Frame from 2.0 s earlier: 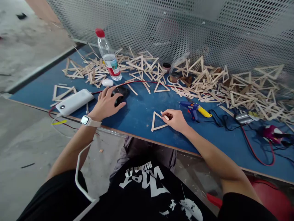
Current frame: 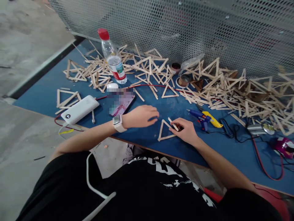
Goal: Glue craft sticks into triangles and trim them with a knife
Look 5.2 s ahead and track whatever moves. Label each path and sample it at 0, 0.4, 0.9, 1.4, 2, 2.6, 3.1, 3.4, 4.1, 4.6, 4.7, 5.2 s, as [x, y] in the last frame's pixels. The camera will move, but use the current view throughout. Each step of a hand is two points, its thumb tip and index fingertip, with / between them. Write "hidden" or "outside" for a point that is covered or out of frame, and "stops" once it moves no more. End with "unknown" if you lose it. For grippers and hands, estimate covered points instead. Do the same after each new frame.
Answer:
craft stick triangle: [165, 131] [172, 124] [170, 124] [170, 124] [170, 124] [170, 124] [170, 124] [171, 125] [172, 124] [170, 124] [170, 124] [173, 124]
single wooden craft stick: [174, 125] [179, 121] [184, 122] [185, 121] [186, 120] [192, 130] [187, 120] [187, 119] [184, 110] [183, 113] stops
left hand: [156, 119]/[156, 118] [168, 118]/[166, 120] [162, 127]/[164, 123] [126, 101]/[134, 91] [129, 93]/[130, 87] [136, 82]/[136, 89] [165, 117]/[165, 119] [168, 117]/[169, 117] [168, 122]/[170, 122] [149, 105]/[148, 102] [149, 102]/[148, 99] [174, 129]/[174, 127]
right hand: [169, 127]/[170, 123] [175, 121]/[176, 116] [180, 120]/[180, 122] [181, 120]/[182, 119] [181, 120]/[183, 114] [183, 121]/[184, 114] [182, 115]/[182, 114] [179, 115]/[182, 117] [176, 108]/[178, 109] [175, 112]/[175, 112] stops

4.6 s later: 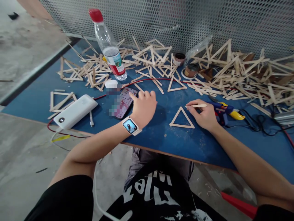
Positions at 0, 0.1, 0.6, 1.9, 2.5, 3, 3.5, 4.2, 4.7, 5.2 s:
single wooden craft stick: [196, 106] [196, 107] [195, 106] [190, 107] [184, 110] [184, 110] [182, 109] [183, 114] [181, 110] [180, 106]
left hand: [155, 100]/[153, 98] [155, 97]/[153, 94] [188, 126]/[186, 124] [170, 103]/[171, 105] [175, 108]/[180, 102] [174, 109]/[181, 102] [182, 112]/[188, 109] [182, 113]/[181, 115] [179, 111]/[177, 113] [181, 108]/[180, 108]
right hand: [187, 106]/[186, 106] [186, 107]/[185, 107] [186, 106]/[185, 106] [184, 109]/[181, 108] [180, 110]/[177, 108] [179, 110]/[176, 108] [182, 111]/[179, 110] [180, 113]/[178, 114] [265, 102]/[266, 91] unknown

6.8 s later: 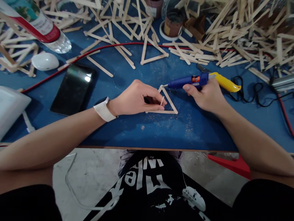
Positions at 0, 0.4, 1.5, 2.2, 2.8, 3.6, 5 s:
right hand: [183, 86]/[194, 93] [184, 87]/[199, 93] [183, 87]/[200, 93] [182, 86]/[198, 92] [184, 86]/[200, 91] [185, 89]/[199, 93] [185, 87]/[202, 93]

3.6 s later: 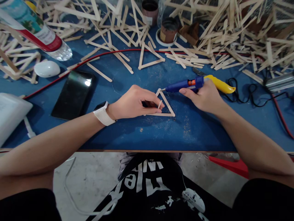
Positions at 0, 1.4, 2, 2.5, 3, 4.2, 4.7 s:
blue hot glue gun: [186, 85] [186, 84] [185, 85] [186, 85] [186, 84] [188, 82] [205, 53]
right hand: [180, 91]/[194, 95] [180, 90]/[197, 95] [179, 90]/[197, 95] [178, 89]/[195, 94] [179, 89]/[193, 95] [180, 86]/[189, 96] [185, 67]/[205, 70]

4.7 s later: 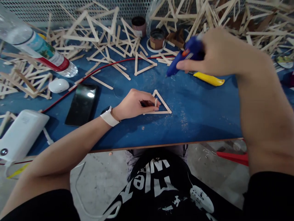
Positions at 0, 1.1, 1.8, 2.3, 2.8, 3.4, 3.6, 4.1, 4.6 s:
single wooden craft stick: [156, 103] [150, 87] [161, 85] [159, 91] [158, 94] [158, 96] stops
blue hot glue gun: [186, 55] [200, 78] stops
left hand: [159, 109]/[158, 109] [156, 92]/[152, 98] [154, 98]/[154, 101] [151, 97]/[153, 102] [152, 97]/[153, 102] stops
right hand: [172, 69]/[191, 69] [144, 90]/[146, 87] [155, 89]/[158, 86] [154, 94]/[154, 90] [156, 95]/[151, 92] stops

